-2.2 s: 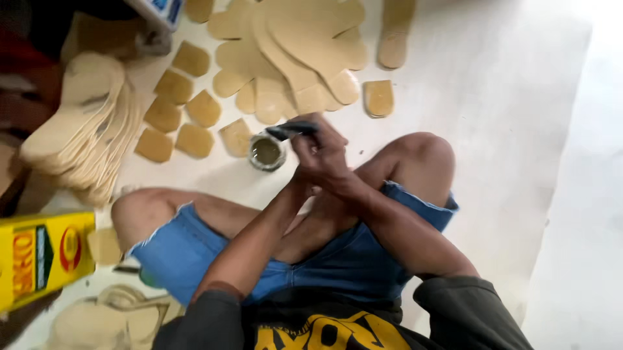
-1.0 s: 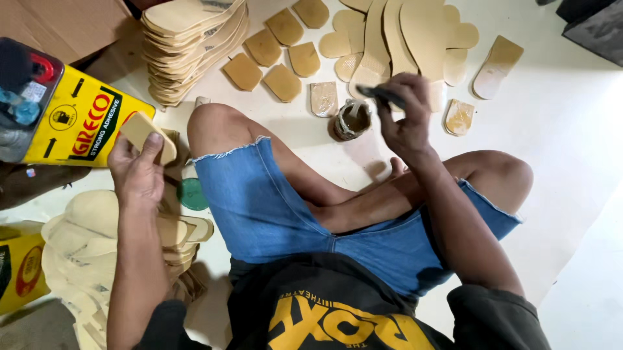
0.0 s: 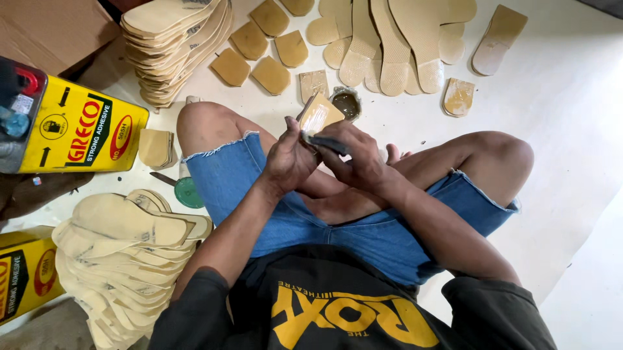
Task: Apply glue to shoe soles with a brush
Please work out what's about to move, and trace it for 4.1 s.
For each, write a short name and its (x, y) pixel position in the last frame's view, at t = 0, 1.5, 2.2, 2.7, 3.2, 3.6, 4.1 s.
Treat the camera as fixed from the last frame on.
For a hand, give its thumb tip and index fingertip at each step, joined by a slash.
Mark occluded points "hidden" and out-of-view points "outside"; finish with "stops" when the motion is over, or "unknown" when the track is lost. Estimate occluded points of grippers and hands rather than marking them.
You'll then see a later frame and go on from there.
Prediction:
black glue brush: (326, 144) (335, 141) (356, 106) (336, 149) (337, 156) (336, 151) (346, 126)
left hand: (292, 116)/(316, 102) (290, 132)/(303, 108) (298, 132)/(309, 101) (297, 128)/(319, 117) (298, 126)/(316, 118) (294, 121)/(310, 116) (290, 114)/(311, 113)
right hand: (319, 140)/(317, 134) (334, 138)/(331, 127) (361, 111)/(356, 119) (331, 144)/(325, 136) (334, 147)/(323, 144) (329, 148)/(320, 145) (339, 132)/(330, 126)

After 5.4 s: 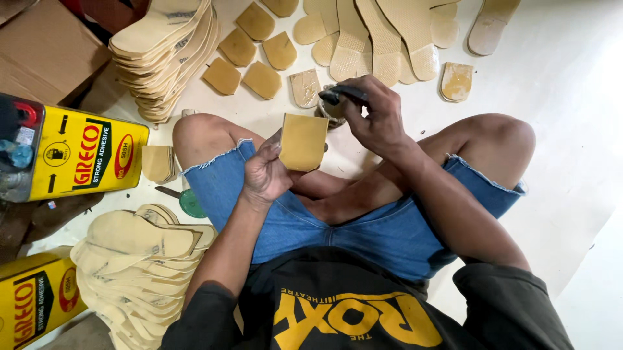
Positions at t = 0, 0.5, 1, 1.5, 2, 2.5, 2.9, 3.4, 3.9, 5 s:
black glue brush: (343, 94) (347, 103) (333, 106) (338, 104) (332, 112) (394, 81) (457, 61) (467, 56) (468, 52) (343, 70)
tan rubber heel piece: (303, 142) (302, 133) (316, 132) (310, 113) (304, 83) (344, 56) (425, 22) outside stops
tan rubber heel piece: (157, 162) (157, 162) (157, 162) (157, 162) (157, 162) (157, 162) (157, 162) (157, 162) (157, 162) (131, 161)
left hand: (281, 147)/(295, 123) (287, 146)/(293, 114) (303, 136)/(309, 109) (291, 112)/(302, 95) (295, 86)/(295, 66) (329, 48)/(337, 47) (418, 2)/(424, 14) outside outside (153, 164)/(117, 159)
right hand: (342, 94)/(338, 88) (349, 105)/(344, 104) (331, 103)/(324, 99) (336, 113)/(330, 110) (334, 110)/(329, 101) (391, 79)/(384, 76) (455, 59)/(448, 67) (467, 58)/(467, 71) (463, 57)/(471, 73) (338, 75)/(337, 73)

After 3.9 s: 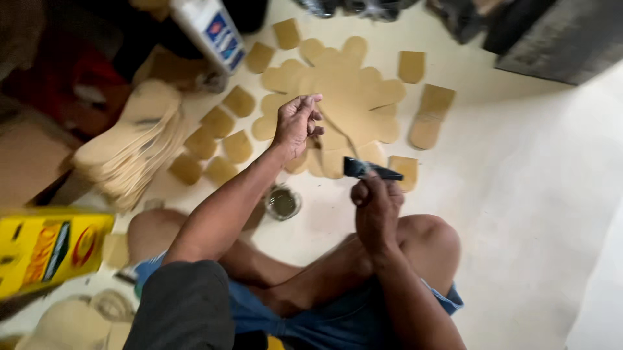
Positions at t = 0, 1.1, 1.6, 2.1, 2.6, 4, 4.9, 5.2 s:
black glue brush: (372, 170) (256, 189) (294, 195) (223, 245) (246, 221) (243, 224) (216, 289) (226, 259)
tan rubber heel piece: (116, 250) (73, 260) (163, 249) (226, 235) (228, 241) (218, 242) (226, 236) (226, 238)
left hand: (309, 98)/(319, 98) (95, 263)/(60, 259) (133, 254)/(157, 234) (192, 238)/(220, 209) (192, 248)/(218, 215) (196, 254)/(209, 223) (207, 245)/(221, 228) (203, 239)/(222, 230)
right hand: (369, 173)/(376, 189) (253, 192)/(251, 192) (294, 203)/(293, 201) (219, 250)/(215, 243) (248, 224)/(243, 219) (242, 231)/(235, 230) (215, 281)/(203, 282) (223, 255)/(213, 254)

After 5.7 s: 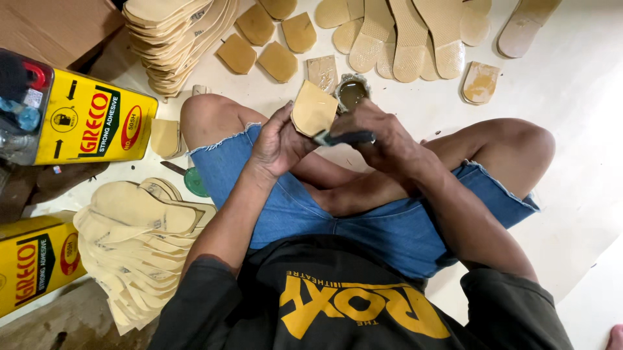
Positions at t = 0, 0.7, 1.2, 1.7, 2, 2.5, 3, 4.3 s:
black glue brush: (345, 138) (349, 118) (350, 125) (380, 83) (363, 103) (348, 113) (375, 126) (430, 77)
tan rubber heel piece: (313, 109) (317, 105) (327, 122) (336, 129) (332, 118) (332, 97) (359, 75) (514, 91)
left hand: (293, 102)/(315, 104) (298, 105)/(316, 93) (304, 121)/(324, 103) (312, 122)/(332, 99) (304, 111)/(324, 91) (314, 101)/(320, 71) (325, 78)/(334, 64) (414, 129)/(417, 122)
right hand: (339, 139)/(330, 137) (348, 115)/(343, 114) (346, 120)/(343, 117) (376, 81)/(373, 76) (354, 108)/(351, 106) (343, 110)/(340, 104) (372, 131)/(362, 128) (427, 79)/(427, 70)

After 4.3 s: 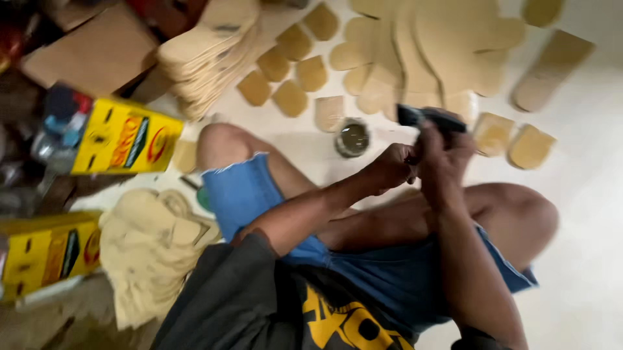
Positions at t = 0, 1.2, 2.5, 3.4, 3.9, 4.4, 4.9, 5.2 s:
black glue brush: (430, 119) (379, 107) (333, 155) (361, 137) (352, 130) (345, 132) (338, 148) (329, 158)
tan rubber heel piece: (185, 156) (150, 129) (323, 139) (305, 141) (307, 133) (313, 143) (304, 129) (307, 124)
left hand: (423, 163)/(427, 156) (150, 127)/(145, 116) (299, 140)/(318, 113) (279, 136)/(304, 124) (279, 131)/(301, 114) (292, 145)/(308, 118) (292, 139)/(293, 110) (303, 139)/(287, 105)
right hand: (426, 120)/(428, 111) (372, 114)/(374, 113) (333, 146)/(329, 145) (355, 134)/(348, 126) (345, 134)/(342, 125) (343, 133)/(338, 125) (330, 153)/(326, 149) (323, 157)/(319, 152)

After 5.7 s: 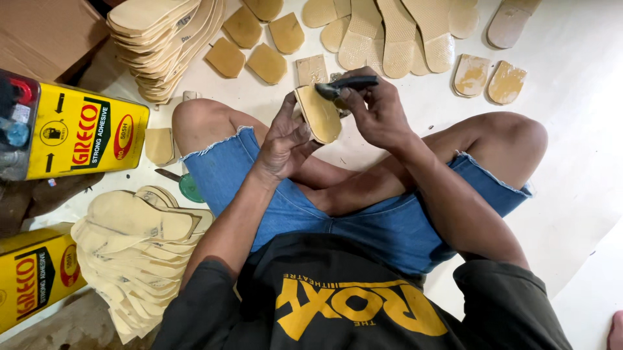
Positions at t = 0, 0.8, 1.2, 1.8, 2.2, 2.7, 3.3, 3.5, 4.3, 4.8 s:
black glue brush: (345, 86) (343, 110) (356, 91) (355, 89) (333, 124) (382, 75) (423, 62) (437, 56) (497, 44) (461, 45)
tan rubber heel piece: (318, 114) (307, 100) (316, 118) (324, 127) (321, 116) (322, 113) (368, 52) (417, 43) (585, 14) (585, 14)
left hand: (307, 124)/(298, 90) (291, 107)/(301, 87) (294, 122)/(309, 99) (303, 127)/(321, 103) (302, 116)/(317, 93) (296, 112)/(313, 92) (336, 56)/(353, 50) (385, 42)/(401, 59) (505, 60)/(499, 60) (273, 42)/(287, 40)
right hand: (340, 95)/(334, 87) (339, 117)/(334, 108) (357, 89)/(353, 87) (350, 87)/(347, 87) (334, 124)/(326, 120) (378, 78)/(374, 81) (422, 60)/(420, 53) (437, 55)/(436, 47) (492, 47)/(502, 32) (459, 46)/(460, 41)

